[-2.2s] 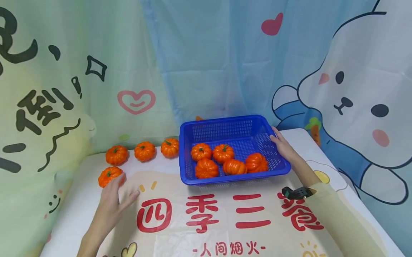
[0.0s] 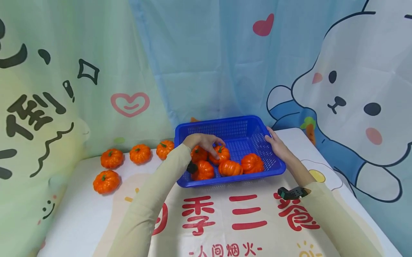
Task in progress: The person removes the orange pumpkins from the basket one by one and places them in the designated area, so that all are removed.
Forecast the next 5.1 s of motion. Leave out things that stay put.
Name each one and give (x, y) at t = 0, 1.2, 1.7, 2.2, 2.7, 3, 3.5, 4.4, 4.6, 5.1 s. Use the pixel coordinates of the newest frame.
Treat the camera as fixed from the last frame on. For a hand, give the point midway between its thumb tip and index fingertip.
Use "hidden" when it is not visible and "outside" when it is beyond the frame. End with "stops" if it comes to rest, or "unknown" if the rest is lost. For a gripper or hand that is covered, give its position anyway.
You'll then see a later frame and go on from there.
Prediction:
small orange pumpkin: (220, 155) (221, 150) (216, 157) (176, 169) (143, 181) (138, 175) stops
left hand: (227, 151) (228, 149) (222, 154) (184, 167) (151, 179) (146, 173) (145, 176) (161, 184) (168, 185) (206, 170)

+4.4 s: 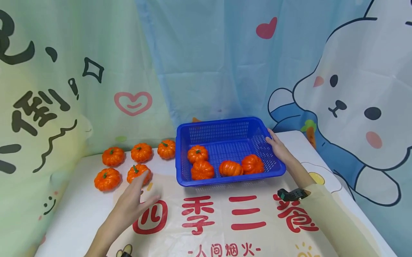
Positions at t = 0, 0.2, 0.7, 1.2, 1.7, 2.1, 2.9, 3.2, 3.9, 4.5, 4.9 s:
small orange pumpkin: (252, 165) (252, 165) (252, 165) (252, 165) (252, 165) (252, 165) (254, 165) (253, 155) (180, 193) (154, 175) (152, 158)
left hand: (161, 182) (169, 183) (206, 170) (244, 126) (253, 128) (263, 158) (260, 164) (259, 154) (184, 188) (158, 174) (159, 157)

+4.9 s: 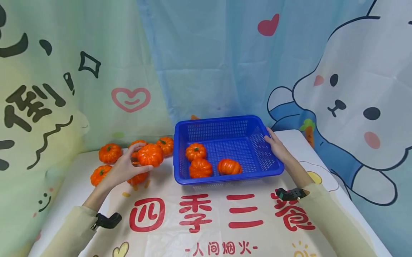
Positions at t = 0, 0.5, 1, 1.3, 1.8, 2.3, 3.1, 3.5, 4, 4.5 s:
small orange pumpkin: (150, 156) (152, 157) (152, 156) (151, 157) (150, 158) (151, 158) (153, 158) (153, 159) (160, 164) (167, 166)
left hand: (157, 155) (158, 156) (159, 152) (161, 155) (159, 156) (161, 154) (163, 155) (159, 157) (166, 164) (175, 168)

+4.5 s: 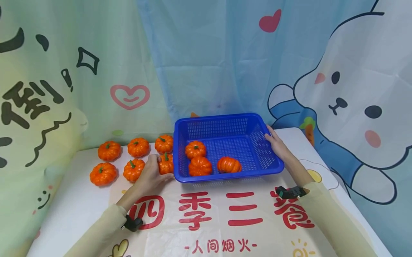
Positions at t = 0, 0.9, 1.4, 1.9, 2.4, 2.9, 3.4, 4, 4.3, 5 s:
small orange pumpkin: (229, 166) (229, 166) (229, 166) (229, 166) (229, 166) (228, 165) (228, 166) (228, 156) (215, 182) (163, 180)
left hand: (174, 166) (179, 166) (204, 167) (238, 162) (239, 166) (236, 168) (234, 168) (236, 159) (222, 180) (169, 179)

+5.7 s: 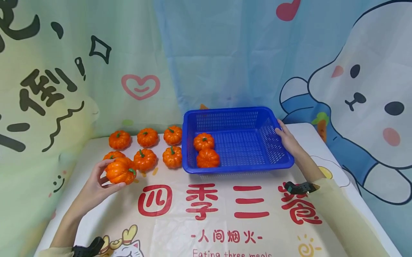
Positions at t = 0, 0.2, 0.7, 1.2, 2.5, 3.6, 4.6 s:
small orange pumpkin: (120, 172) (119, 172) (109, 176) (103, 187) (106, 190) stops
left hand: (128, 171) (127, 171) (118, 172) (110, 185) (114, 185) (190, 193) (217, 160)

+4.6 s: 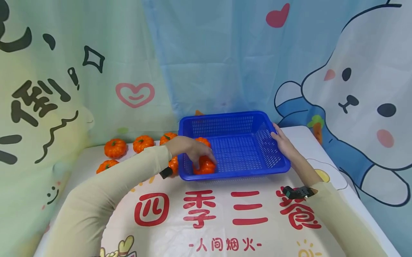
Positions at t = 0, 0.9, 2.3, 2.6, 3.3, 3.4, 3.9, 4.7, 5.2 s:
small orange pumpkin: (205, 166) (205, 167) (153, 208) (141, 204) (133, 201) (134, 202) (132, 202) (131, 194) (137, 195)
left hand: (213, 166) (215, 169) (164, 206) (152, 202) (142, 200) (142, 201) (141, 200) (137, 196) (147, 188)

